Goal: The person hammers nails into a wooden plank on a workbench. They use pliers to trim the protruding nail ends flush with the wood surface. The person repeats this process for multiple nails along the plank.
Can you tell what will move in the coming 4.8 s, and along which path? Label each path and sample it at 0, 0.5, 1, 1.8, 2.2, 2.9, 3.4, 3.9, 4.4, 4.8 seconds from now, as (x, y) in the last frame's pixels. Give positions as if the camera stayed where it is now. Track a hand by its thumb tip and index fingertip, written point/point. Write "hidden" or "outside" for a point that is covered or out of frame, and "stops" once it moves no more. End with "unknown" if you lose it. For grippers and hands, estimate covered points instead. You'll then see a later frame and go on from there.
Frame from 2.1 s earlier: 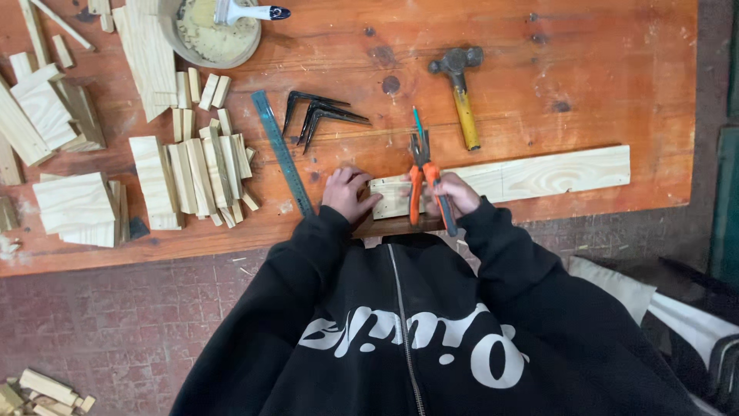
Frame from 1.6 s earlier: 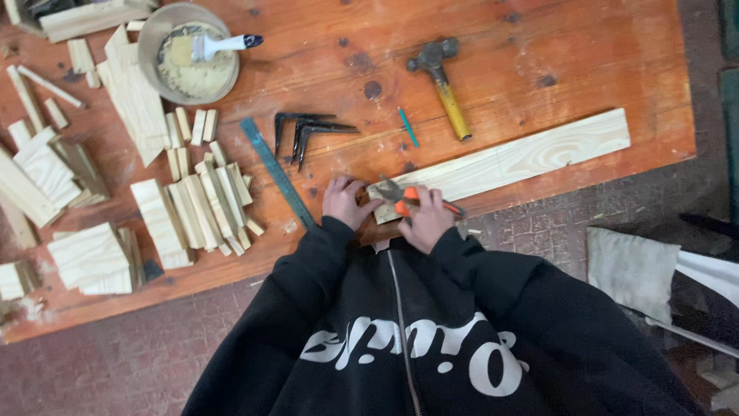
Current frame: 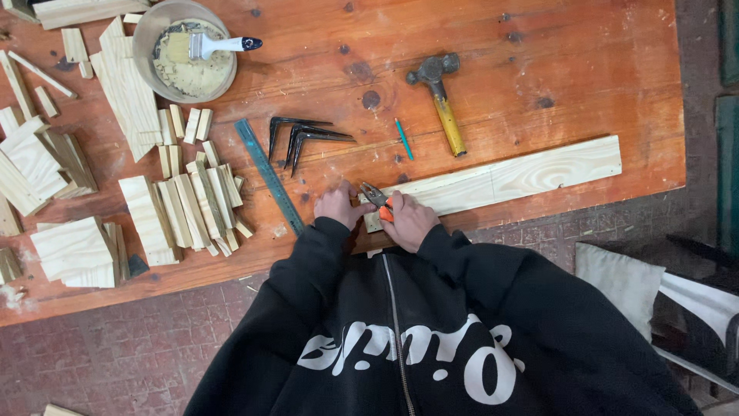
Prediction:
left hand: (375, 210)/(354, 198) (374, 208)/(351, 200) (374, 210)/(352, 204) (373, 207)/(352, 208) stops
right hand: (382, 222)/(396, 191) (380, 221)/(396, 207) (371, 228)/(392, 201) (382, 223)/(394, 209) (381, 216)/(396, 201) stops

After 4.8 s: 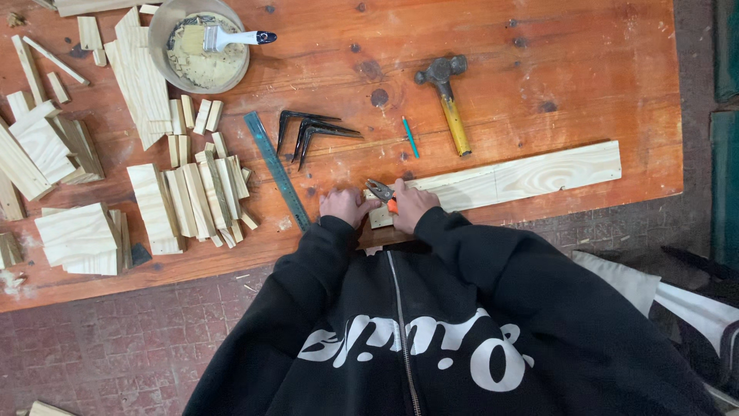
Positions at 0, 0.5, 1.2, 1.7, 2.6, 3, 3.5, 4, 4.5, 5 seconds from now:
right hand: (396, 217)/(402, 196) (396, 214)/(402, 189) (394, 216)/(411, 194) (400, 225)/(409, 188) (408, 196)/(413, 179) (408, 196)/(411, 182) (409, 213)/(412, 193) stops

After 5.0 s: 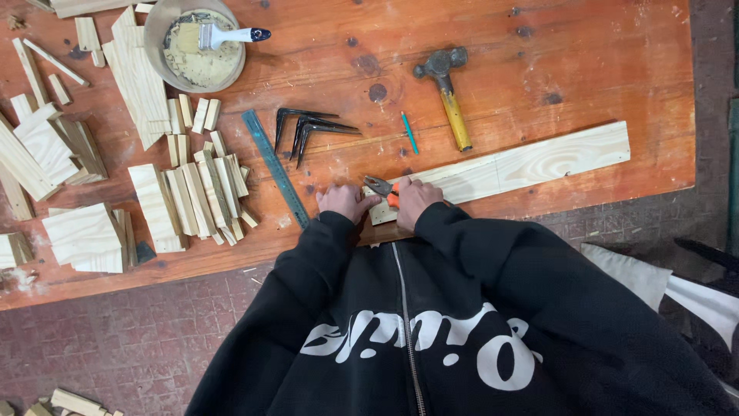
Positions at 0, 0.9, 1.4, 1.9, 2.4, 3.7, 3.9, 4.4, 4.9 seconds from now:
orange-handled pliers: (395, 195) (407, 203) (405, 198) (404, 158) (372, 119) (380, 116) stops
long pale wooden plank: (498, 172) (498, 175) (498, 175) (498, 175) (498, 175) (492, 182) (494, 184) (496, 181) (481, 180)
left hand: (381, 199)/(357, 206) (389, 195)/(377, 183) (382, 175)/(383, 175) (354, 159)/(363, 166) (339, 169)/(352, 181) (386, 187)/(380, 193) (403, 196)/(404, 206) (482, 185)/(485, 189) (470, 192)/(467, 186)
right hand: (405, 210)/(411, 189) (408, 225)/(401, 214) (401, 220)/(392, 206) (394, 175)/(404, 165) (374, 143)/(381, 115) (482, 182)/(488, 163) (486, 190)/(493, 179) (512, 186)/(512, 182) (514, 182)/(515, 176)

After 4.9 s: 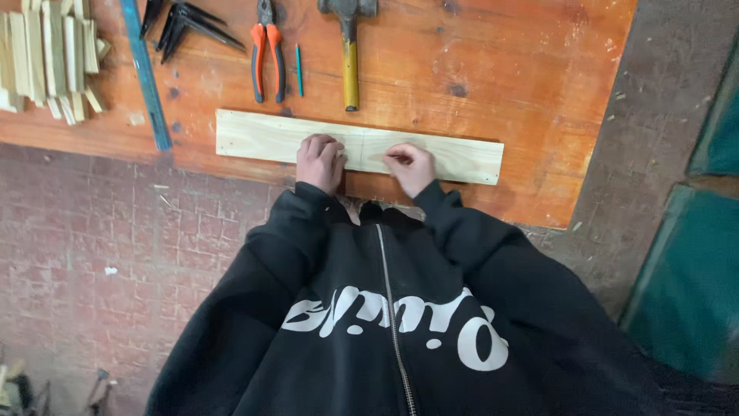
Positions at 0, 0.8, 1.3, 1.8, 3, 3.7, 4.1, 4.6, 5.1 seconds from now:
yellow-handled hammer: (349, 44) (349, 44) (349, 49) (367, 47) (418, 134) (415, 136) stops
small metal nail: (387, 156) (357, 151) (312, 110) (303, 115) (354, 131) (367, 129) stops
left hand: (346, 156)/(341, 148) (357, 160)/(357, 150) (311, 113)/(317, 106) (313, 114)/(311, 111) (356, 135)/(354, 129) (368, 132)/(369, 126) stops
right hand: (386, 160)/(388, 153) (361, 151)/(360, 146) (348, 83)/(359, 72) (362, 76)/(372, 69) (397, 147)/(407, 154) stops

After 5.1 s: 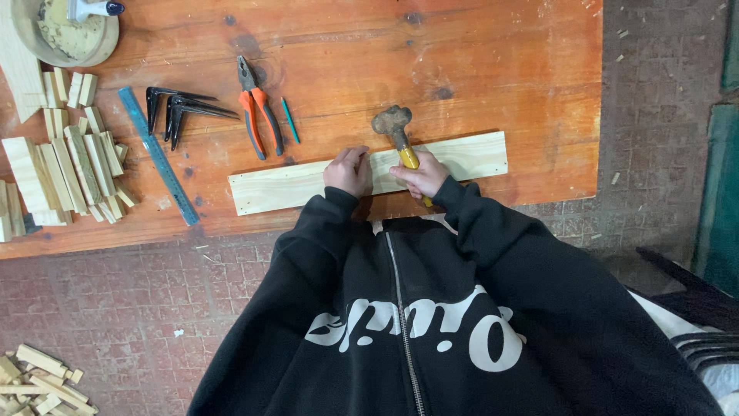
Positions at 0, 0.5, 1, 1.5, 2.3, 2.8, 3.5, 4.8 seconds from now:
yellow-handled hammer: (405, 150) (405, 150) (404, 150) (405, 167) (415, 170) (413, 170) (393, 179) (395, 178)
left hand: (367, 157)/(367, 150) (364, 156)/(366, 149) (364, 155)/(366, 146) (365, 156)/(363, 138) (363, 158)/(362, 142) (364, 156)/(363, 141) (365, 158)/(360, 137) (366, 160)/(358, 135)
right hand: (392, 169)/(401, 170) (390, 169)/(400, 170) (388, 170)/(399, 170) (397, 183)/(406, 192) (405, 185)/(414, 194) (404, 186)/(413, 197) (391, 189)/(399, 193) (393, 192)/(403, 196)

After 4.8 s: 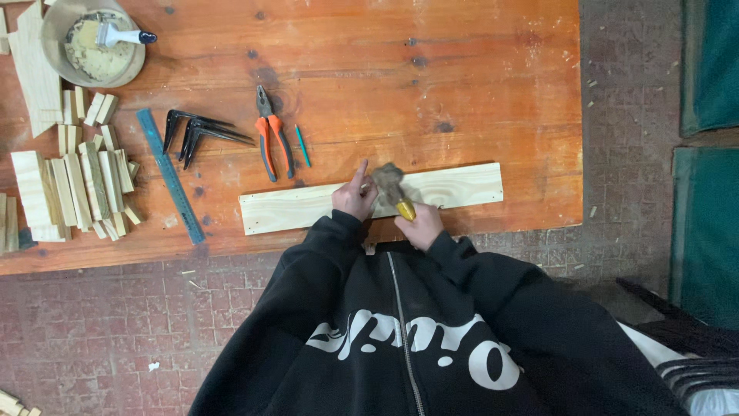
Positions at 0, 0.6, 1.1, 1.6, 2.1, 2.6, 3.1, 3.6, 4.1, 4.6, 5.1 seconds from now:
yellow-handled hammer: (401, 202) (402, 200) (419, 193) (422, 202) (404, 209) (400, 208) (401, 200) (410, 201) (411, 197) (421, 203) (417, 196)
left hand: (373, 185)/(367, 161) (371, 185)/(367, 163) (373, 183)/(371, 170) (377, 183)/(376, 180) (375, 184)/(376, 183) (374, 184)/(374, 181) (378, 192)/(370, 170) (379, 191)/(371, 171) (379, 186)/(373, 175) (377, 185)/(376, 182) (379, 202)/(360, 176)
right hand: (399, 215)/(408, 219) (397, 213)/(408, 216) (408, 213)/(420, 214) (410, 220)/(423, 224) (392, 217)/(406, 219) (390, 220)/(406, 223) (393, 216)/(405, 216) (398, 213)/(407, 212) (400, 210)/(411, 213) (411, 217)/(422, 224) (403, 211)/(414, 216)

